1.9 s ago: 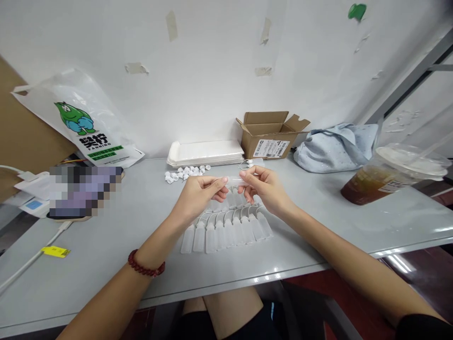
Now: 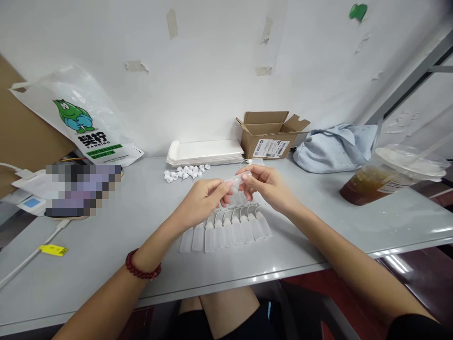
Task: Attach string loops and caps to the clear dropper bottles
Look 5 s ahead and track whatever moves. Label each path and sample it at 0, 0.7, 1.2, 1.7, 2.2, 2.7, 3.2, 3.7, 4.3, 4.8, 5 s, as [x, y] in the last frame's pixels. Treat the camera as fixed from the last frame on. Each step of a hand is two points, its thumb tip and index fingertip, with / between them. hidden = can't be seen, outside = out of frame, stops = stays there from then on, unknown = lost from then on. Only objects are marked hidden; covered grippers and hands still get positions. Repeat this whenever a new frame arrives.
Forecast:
clear dropper bottle: [236, 181] [239, 184] [242, 184] [236, 182] [237, 182] [263, 169] [263, 170] [265, 173] [260, 172] stops
small white cap: [229, 186] [233, 188] [235, 187] [229, 185] [229, 183] [255, 170] [255, 169] [257, 173] stops
left hand: [234, 181]/[232, 199] [236, 186]/[233, 202] [233, 199]/[234, 187] [234, 184]/[226, 201] [231, 187]/[229, 190] [213, 175]/[214, 173] [198, 173]/[202, 173] [196, 172]/[198, 170] [202, 174]/[203, 176] [205, 178]/[204, 183] [207, 178]/[206, 182]
right hand: [241, 174]/[239, 178] [243, 169]/[246, 181] [242, 167]/[249, 182] [243, 175]/[242, 180] [240, 173]/[245, 181] [264, 170]/[269, 167] [264, 175]/[263, 169] [268, 179]/[270, 175] [267, 181]/[263, 184] [260, 185]/[270, 192] [256, 193]/[271, 199]

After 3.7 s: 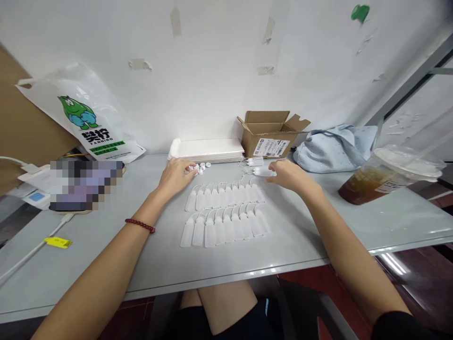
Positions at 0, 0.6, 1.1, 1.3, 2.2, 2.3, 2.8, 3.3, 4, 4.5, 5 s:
clear dropper bottle: [258, 195] [258, 195] [258, 195] [260, 194] [239, 179] [238, 180] [236, 181] [238, 180] [238, 182] stops
small white cap: hidden [199, 172] [203, 175] [206, 174] [229, 177] [229, 177] [227, 180] [227, 177] [228, 179] [229, 180] [229, 184]
left hand: [197, 170]/[199, 168] [203, 172]/[204, 174] [206, 176]/[205, 180] [208, 176]/[207, 180] [230, 176]/[229, 176] [231, 176]/[228, 177] [227, 176]/[225, 184] [228, 176]/[228, 174] [231, 180]/[233, 178] [231, 182]/[232, 186] [233, 179]/[227, 197]
right hand: [268, 178]/[270, 174] [267, 180]/[263, 182] [260, 184]/[269, 191] [256, 192]/[271, 197] [237, 184]/[243, 180] [234, 185]/[242, 182] [238, 182]/[237, 179] [236, 182]/[237, 179] [237, 184]/[231, 178] [237, 177]/[240, 181] [235, 179]/[237, 180]

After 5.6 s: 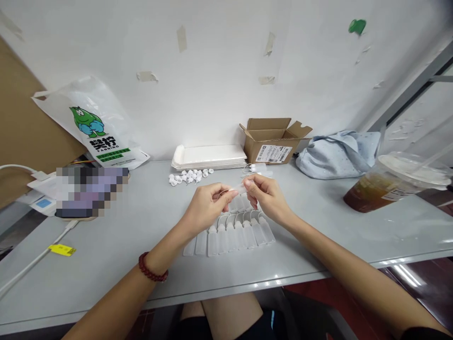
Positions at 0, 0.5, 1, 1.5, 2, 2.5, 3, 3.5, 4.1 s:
clear dropper bottle: [241, 189] [237, 188] [241, 188] [234, 190] [246, 183] [264, 178] [267, 180] stops
small white cap: [234, 192] [232, 191] [235, 192] [232, 192] [240, 185] [255, 177] [259, 180] [257, 177] [258, 175]
left hand: [241, 192]/[234, 201] [235, 185]/[234, 205] [234, 197]/[228, 208] [233, 191]/[226, 206] [218, 183]/[215, 194] [175, 185]/[177, 180] [178, 188]/[180, 183] [179, 189]/[179, 190] [172, 190]/[176, 190]
right hand: [244, 180]/[244, 190] [244, 179]/[241, 186] [243, 179]/[252, 192] [241, 180]/[243, 190] [250, 169]/[254, 182] [265, 175]/[264, 175] [265, 184]/[269, 178] [265, 183]/[271, 177] [249, 196]/[260, 204]

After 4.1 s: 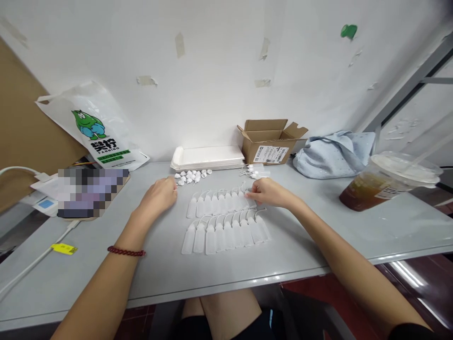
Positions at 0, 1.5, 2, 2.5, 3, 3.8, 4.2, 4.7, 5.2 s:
clear dropper bottle: [251, 200] [251, 200] [250, 184] [238, 191] [235, 190] [233, 190] [234, 192] [235, 196] [232, 193]
small white cap: hidden [179, 183] [199, 177] [222, 182] [224, 181] [224, 182] [226, 184] [227, 185] [225, 188]
left hand: [172, 191]/[176, 190] [180, 185]/[181, 182] [202, 175]/[201, 173] [221, 181]/[217, 174] [225, 180]/[223, 178] [224, 181]/[221, 180] [226, 184]/[224, 179] [227, 184]/[224, 173] [228, 185]/[226, 191]
right hand: [247, 196]/[258, 204] [252, 193]/[262, 198] [250, 186]/[261, 191] [231, 195]/[242, 194] [230, 197]/[244, 194] [231, 197]/[229, 185] [230, 199]/[232, 189] [232, 192]/[234, 189] [230, 196]/[239, 189]

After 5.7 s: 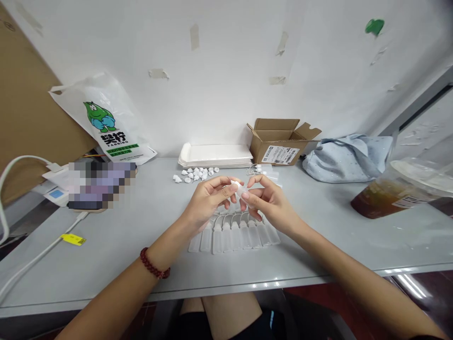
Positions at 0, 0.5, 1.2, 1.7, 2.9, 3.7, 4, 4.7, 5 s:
clear dropper bottle: hidden hidden [262, 186] [267, 187] [263, 190] [275, 182] [276, 184] [282, 187] [286, 185]
small white cap: [236, 185] [239, 178] [234, 187] [237, 188] [241, 192] [264, 181] [266, 183] stops
left hand: [240, 185]/[241, 185] [225, 170]/[219, 157] [237, 181]/[234, 200] [239, 184]/[240, 198] [239, 191]/[235, 206] [207, 174]/[204, 166] [203, 181]/[203, 175] [174, 181]/[184, 177] [185, 183]/[192, 180]
right hand: [243, 193]/[249, 189] [241, 191]/[254, 185] [249, 193]/[243, 193] [248, 190]/[242, 188] [246, 191]/[246, 193] [271, 184]/[272, 181] [277, 188]/[278, 186] [278, 187]/[274, 188] [273, 186]/[273, 188]

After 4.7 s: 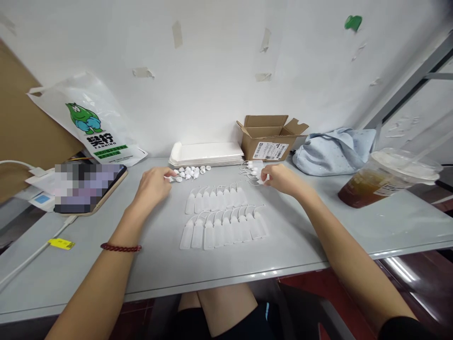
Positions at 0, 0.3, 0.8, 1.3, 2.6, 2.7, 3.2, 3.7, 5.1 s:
clear dropper bottle: [241, 197] [241, 197] [242, 197] [244, 182] [231, 191] stops
small white cap: hidden [179, 179] [184, 183] [212, 185] [221, 189] [221, 189] [223, 190] [223, 189] [225, 187]
left hand: [165, 181]/[175, 177] [176, 183]/[184, 179] [185, 185]/[188, 183] [219, 184]/[216, 185] [226, 188]/[221, 198] [225, 189]/[221, 199] [230, 192]/[227, 192] [227, 189]/[222, 200] [227, 185]/[222, 202]
right hand: [269, 183]/[265, 184] [263, 182]/[263, 183] [241, 193]/[247, 196] [242, 185]/[250, 191] [233, 189]/[234, 188] [234, 188]/[233, 188] [233, 191]/[232, 190] [231, 192]/[231, 189] [235, 188]/[227, 186]

